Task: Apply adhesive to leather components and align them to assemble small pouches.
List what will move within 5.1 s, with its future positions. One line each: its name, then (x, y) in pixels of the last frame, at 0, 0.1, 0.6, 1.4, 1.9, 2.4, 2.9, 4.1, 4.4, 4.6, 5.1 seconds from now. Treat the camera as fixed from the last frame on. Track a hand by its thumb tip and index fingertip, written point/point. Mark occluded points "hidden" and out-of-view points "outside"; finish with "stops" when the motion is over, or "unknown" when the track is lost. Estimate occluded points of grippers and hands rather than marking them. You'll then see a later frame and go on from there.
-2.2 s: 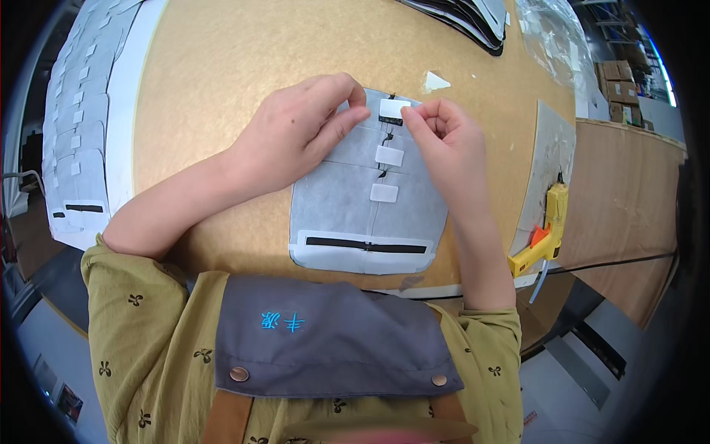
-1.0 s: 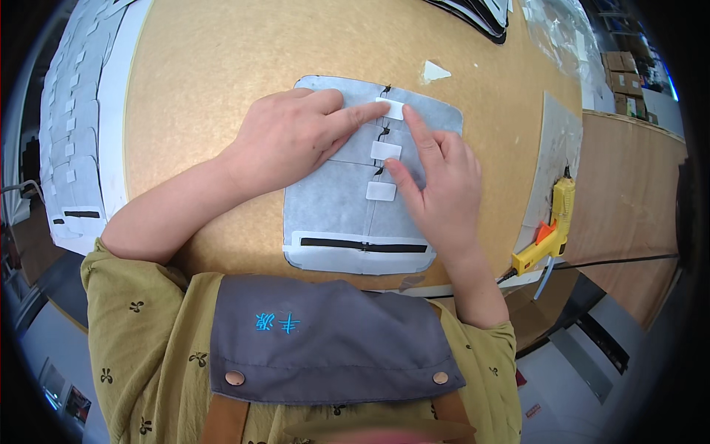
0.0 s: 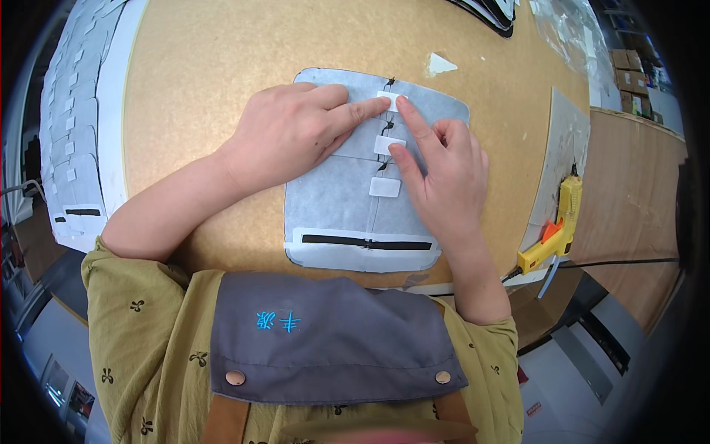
bunch of gray pouch panels with white tabs: (368, 180) (368, 180) (368, 180) (365, 173) (154, 13) (138, 19) (118, 18) stops
small white rectangular tab: (389, 102) (389, 103) (392, 101) (391, 98) outside outside hidden hidden hidden hidden hidden
gray and black leather pouch panel: hidden hidden hidden hidden hidden hidden outside (374, 139) (384, 122) stops
left hand: (347, 124)/(388, 102) (348, 123)/(389, 104) (338, 87)/(346, 56) (304, 161)/(279, 160) (113, 13)/(108, 17) (101, 25)/(86, 24) (278, 101)/(276, 139) (305, 157)/(325, 117) (305, 155)/(332, 123) (306, 149)/(334, 123) (302, 142)/(326, 117)
right hand: (391, 153)/(403, 107) (393, 152)/(402, 108) (400, 144)/(412, 103) (417, 140)/(461, 91) (450, 140)/(487, 105) (450, 142)/(466, 114) outside outside outside outside unknown

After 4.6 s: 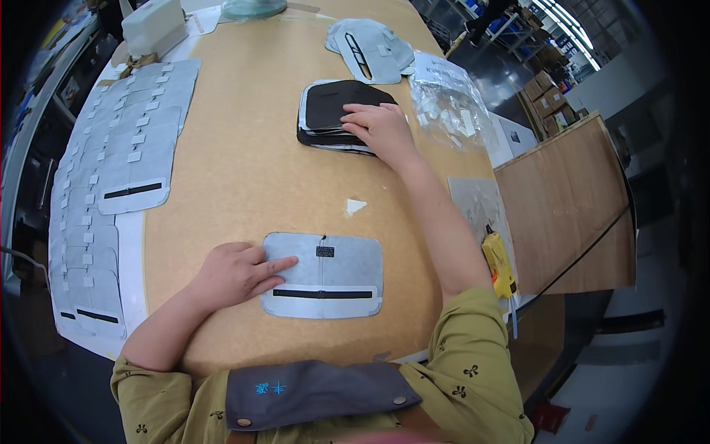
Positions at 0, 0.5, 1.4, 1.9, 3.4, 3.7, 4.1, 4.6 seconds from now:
gray and black leather pouch panel: (347, 105) (409, 102) (317, 307) (327, 311) (326, 302) stops
gray and black leather pouch panel: hidden (345, 114) (345, 114) (345, 114) (381, 103) (338, 322) (334, 348) (329, 328)
left hand: (278, 281)/(293, 261) (275, 276)/(288, 258) (271, 270)/(254, 277) (281, 291)/(267, 295) (252, 274)/(247, 274) (270, 299)/(284, 320) (299, 341)/(289, 337) (279, 306)/(262, 312)
right hand: (347, 126)/(346, 120) (441, 78)/(444, 72) (368, 275)/(376, 273) (370, 270)/(380, 267) (398, 74)/(400, 64) (383, 323)/(369, 305) (355, 353)/(349, 325) (363, 292)/(373, 288)

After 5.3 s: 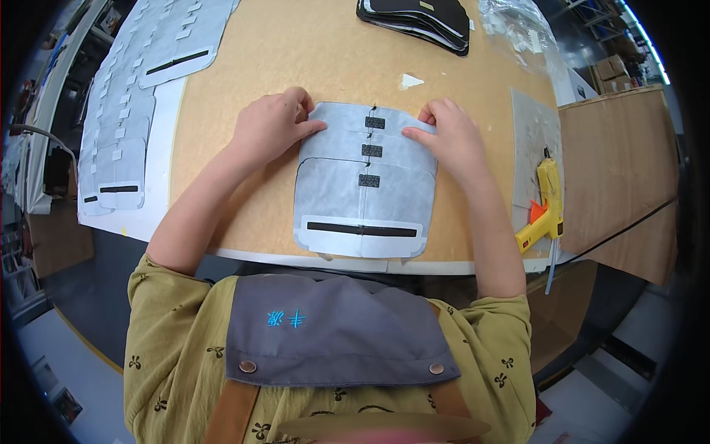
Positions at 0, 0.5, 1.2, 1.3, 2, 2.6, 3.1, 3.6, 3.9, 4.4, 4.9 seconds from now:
gray and black leather pouch panel: (373, 122) (376, 120) (387, 92) stops
gray and black leather pouch panel: (369, 150) (370, 146) (383, 115) stops
gray and black leather pouch panel: (363, 208) (362, 207) (373, 172) stops
yellow hot glue gun: (548, 204) (548, 204) (548, 204) (548, 204) (547, 201) (553, 207) (566, 217) (467, 201) (459, 195) stops
left hand: (320, 124)/(304, 106) (316, 158)/(294, 154) (338, 146)/(346, 113) (339, 146)/(347, 113) (261, 72)/(282, 73) (272, 77)/(289, 84) (301, 99)/(306, 109) (332, 146)/(334, 128) (333, 153)/(339, 127) stops
right hand: (408, 132)/(427, 120) (419, 184)/(415, 133) (388, 171)/(404, 113) (387, 172)/(405, 115) (522, 221)/(542, 234) (535, 230)/(534, 227) (546, 259)/(547, 214) (464, 247)/(461, 204) (456, 241)/(455, 200) (452, 236)/(455, 201) (455, 241)/(455, 206)

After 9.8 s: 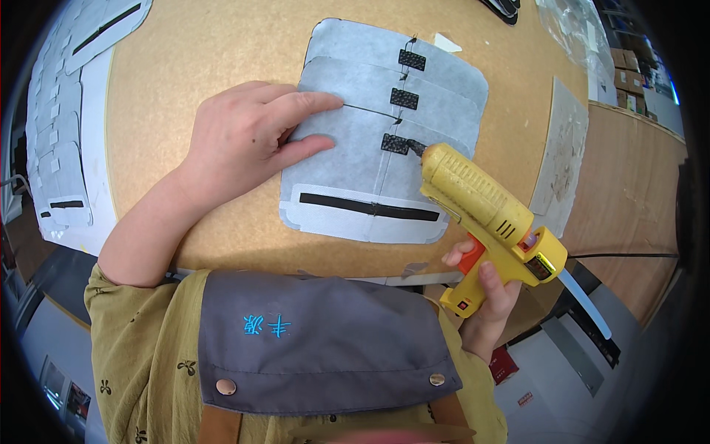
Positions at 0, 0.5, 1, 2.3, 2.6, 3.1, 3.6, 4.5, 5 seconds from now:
yellow hot glue gun: (491, 221) (481, 214) (484, 222) (484, 228) (488, 230) (496, 222) (557, 238) (557, 209) (557, 209)
bunch of small white tabs: hidden hidden hidden hidden hidden hidden hidden (262, 132) (331, 155)
left hand: (320, 140)/(340, 104) (321, 140)/(341, 104) (323, 139)/(342, 102) (318, 139)/(337, 103) (315, 140)/(336, 102) (321, 139)/(342, 101) (305, 95)/(304, 46) (250, 69)/(323, 88) (321, 135)/(390, 102)
right hand: (479, 266)/(478, 226) (471, 262)/(472, 218) (471, 271)/(470, 226) (470, 274)/(472, 229) (474, 274)/(472, 233) (482, 265)/(481, 224) (550, 243)/(543, 221) (558, 243)/(564, 241) (362, 217)/(383, 203)

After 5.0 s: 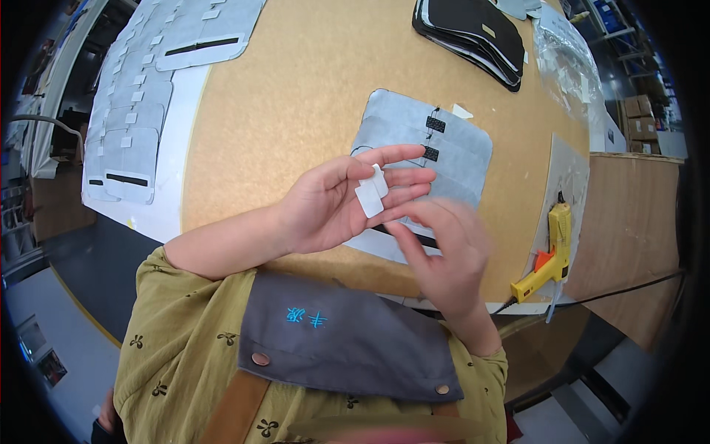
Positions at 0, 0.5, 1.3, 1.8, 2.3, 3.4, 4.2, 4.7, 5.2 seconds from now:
small white rectangular tab: (369, 201) (392, 203) (413, 217) (417, 191) (418, 188) (423, 184) stops
bunch of small white tabs: (375, 182) (362, 183) (366, 197) hidden hidden hidden hidden hidden hidden
left hand: (372, 166)/(417, 152) (360, 157)/(398, 163) (403, 217)/(393, 218) (383, 198)/(396, 188) (376, 197)/(409, 185) (386, 201)/(421, 181) (385, 199)/(420, 184) (388, 198)/(413, 179) (392, 198)/(415, 181)
right hand: (392, 228)/(407, 213) (396, 222)/(408, 210) (420, 224)/(426, 222) (429, 199)/(436, 202) (427, 198)/(438, 198) (426, 217)/(436, 185) (431, 215)/(435, 194) (426, 213)/(430, 184) (427, 216)/(436, 184)

